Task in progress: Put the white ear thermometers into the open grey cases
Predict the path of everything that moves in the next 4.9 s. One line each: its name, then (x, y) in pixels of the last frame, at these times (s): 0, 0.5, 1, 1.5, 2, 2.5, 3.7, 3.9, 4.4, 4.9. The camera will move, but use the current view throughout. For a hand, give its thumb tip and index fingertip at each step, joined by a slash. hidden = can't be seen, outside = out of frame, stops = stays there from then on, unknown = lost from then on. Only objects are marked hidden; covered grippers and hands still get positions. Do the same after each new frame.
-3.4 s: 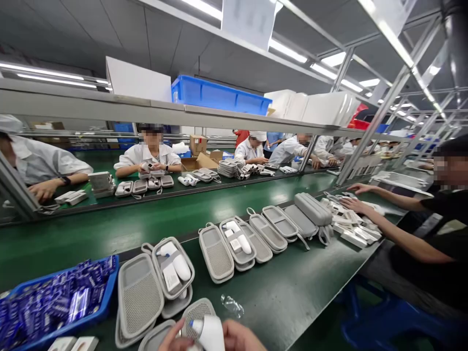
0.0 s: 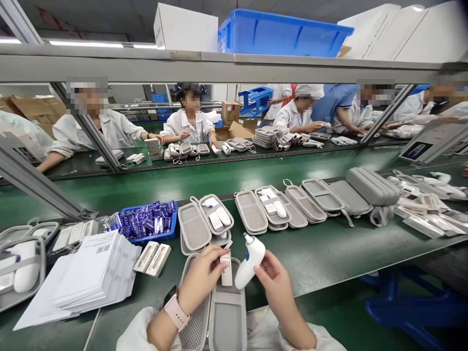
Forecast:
white ear thermometer: (250, 261) (236, 265) (231, 299) (235, 289) (242, 272) (247, 267) (232, 276) (232, 275) (234, 279) (235, 282)
small white box: (226, 269) (222, 268) (219, 262) (219, 272) (227, 266) (223, 267) (221, 291) (222, 285) (225, 300) (226, 300)
open grey case: (214, 312) (214, 312) (214, 312) (214, 312) (214, 312) (214, 312) (214, 312) (214, 312) (215, 298) (217, 298)
left hand: (225, 263)/(233, 253) (220, 261)/(229, 252) (217, 257)/(222, 247) (217, 260)/(225, 252) (223, 256)/(233, 247) (222, 259)/(231, 253) (218, 271)/(225, 271) (218, 269)/(225, 268) (228, 308)/(226, 284) (221, 328)/(225, 275)
right hand: (253, 263)/(254, 252) (236, 262)/(236, 256) (242, 309)/(226, 295) (245, 292)/(227, 284) (257, 273)/(235, 274) (262, 269)/(240, 268) (233, 271)/(232, 273) (237, 265)/(238, 246) (230, 260)/(230, 264) (233, 255)/(232, 256)

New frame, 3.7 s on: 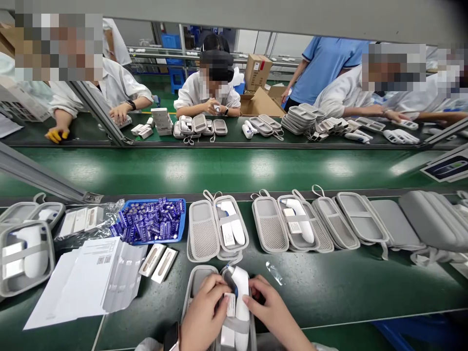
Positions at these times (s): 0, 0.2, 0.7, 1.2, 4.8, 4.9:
white ear thermometer: (241, 300) (241, 298) (243, 306) (244, 308) (344, 220) (345, 220)
small white box: (229, 321) (230, 315) (231, 327) (232, 324) (340, 227) hidden
open grey case: (218, 314) (218, 314) (220, 311) (222, 309) (329, 223) (330, 223)
left hand: (227, 296)/(234, 295) (227, 294)/(235, 293) (235, 338)/(234, 308) outside/(232, 293) (214, 235)/(215, 235) (209, 233)/(209, 230)
right hand: (243, 296)/(241, 295) (247, 289)/(249, 262) (241, 282)/(239, 284) (244, 276)/(242, 275) (368, 231)/(363, 225) unknown

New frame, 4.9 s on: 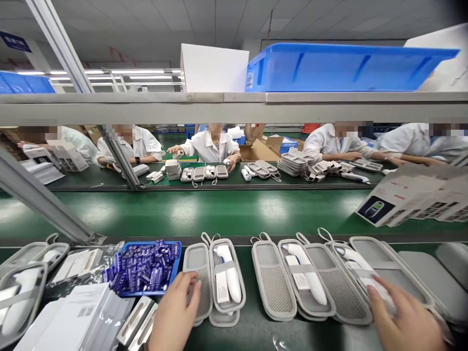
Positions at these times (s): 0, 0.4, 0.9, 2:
white ear thermometer: (230, 272) (231, 274) (234, 283) (235, 254)
open grey case: (213, 278) (214, 280) (219, 286) (215, 278)
left hand: (200, 282)/(202, 278) (242, 312)/(222, 263) (232, 320)/(225, 272) (218, 294)/(226, 271)

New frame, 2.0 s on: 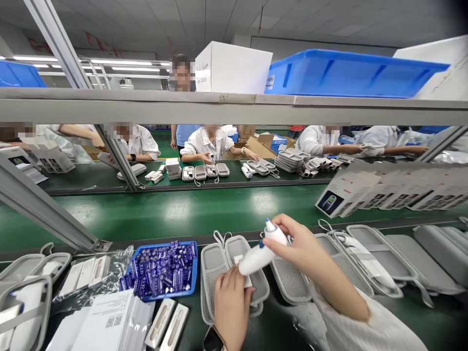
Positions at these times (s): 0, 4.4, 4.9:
white ear thermometer: (265, 251) outside outside
open grey case: (233, 275) (286, 343) (286, 343)
right hand: (264, 237)/(270, 233) outside outside

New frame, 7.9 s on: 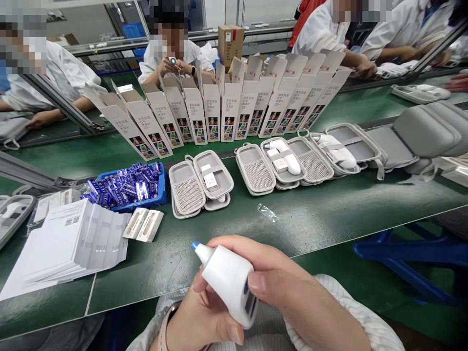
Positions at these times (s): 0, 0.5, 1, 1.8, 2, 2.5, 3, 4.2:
white ear thermometer: (230, 280) (230, 278) (228, 271) (233, 269) (233, 268) (234, 265) (232, 278) (236, 278)
left hand: (247, 339)/(237, 283) (247, 339)/(242, 282) (238, 320)/(250, 286) (245, 318)/(254, 287) (246, 317)/(256, 283) (249, 314)/(257, 286) (224, 311)/(249, 310) (235, 327)/(256, 289)
right hand: (238, 279)/(198, 254) (240, 287)/(196, 259) (268, 252)/(252, 255) (274, 256)/(257, 256) (270, 253)/(252, 254) (263, 243)/(254, 255) (257, 249)/(250, 267) (267, 262)/(256, 290)

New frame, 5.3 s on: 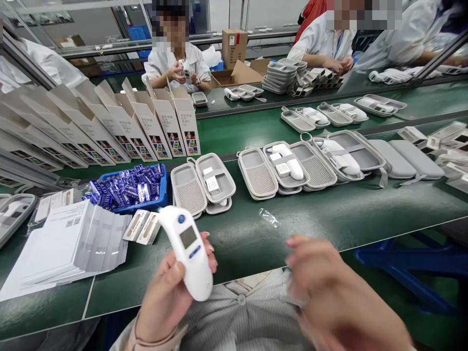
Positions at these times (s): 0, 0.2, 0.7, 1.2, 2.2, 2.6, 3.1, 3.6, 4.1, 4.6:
white ear thermometer: (188, 249) (175, 245) (186, 243) (192, 244) (264, 207) (222, 136) (209, 159) (213, 170) (216, 175) (220, 177)
clear plastic film: hidden (269, 235) (282, 213) (269, 213) hidden hidden hidden hidden hidden hidden
left hand: (185, 261)/(204, 238) (171, 252)/(188, 232) (185, 247)/(198, 233) (191, 251)/(205, 237) (207, 204)/(213, 196) (223, 184)/(215, 166) (217, 190)/(207, 170) (218, 191)/(206, 167) (223, 197)/(205, 170) (225, 198)/(207, 171)
right hand: (294, 270)/(292, 291) (279, 224)/(277, 228) (287, 212)/(284, 204) (271, 213)/(267, 211) (268, 196)/(261, 190) (220, 125)/(223, 130) (201, 148)/(208, 152) (207, 160)/(214, 158) (202, 156)/(204, 158) (211, 160)/(209, 160)

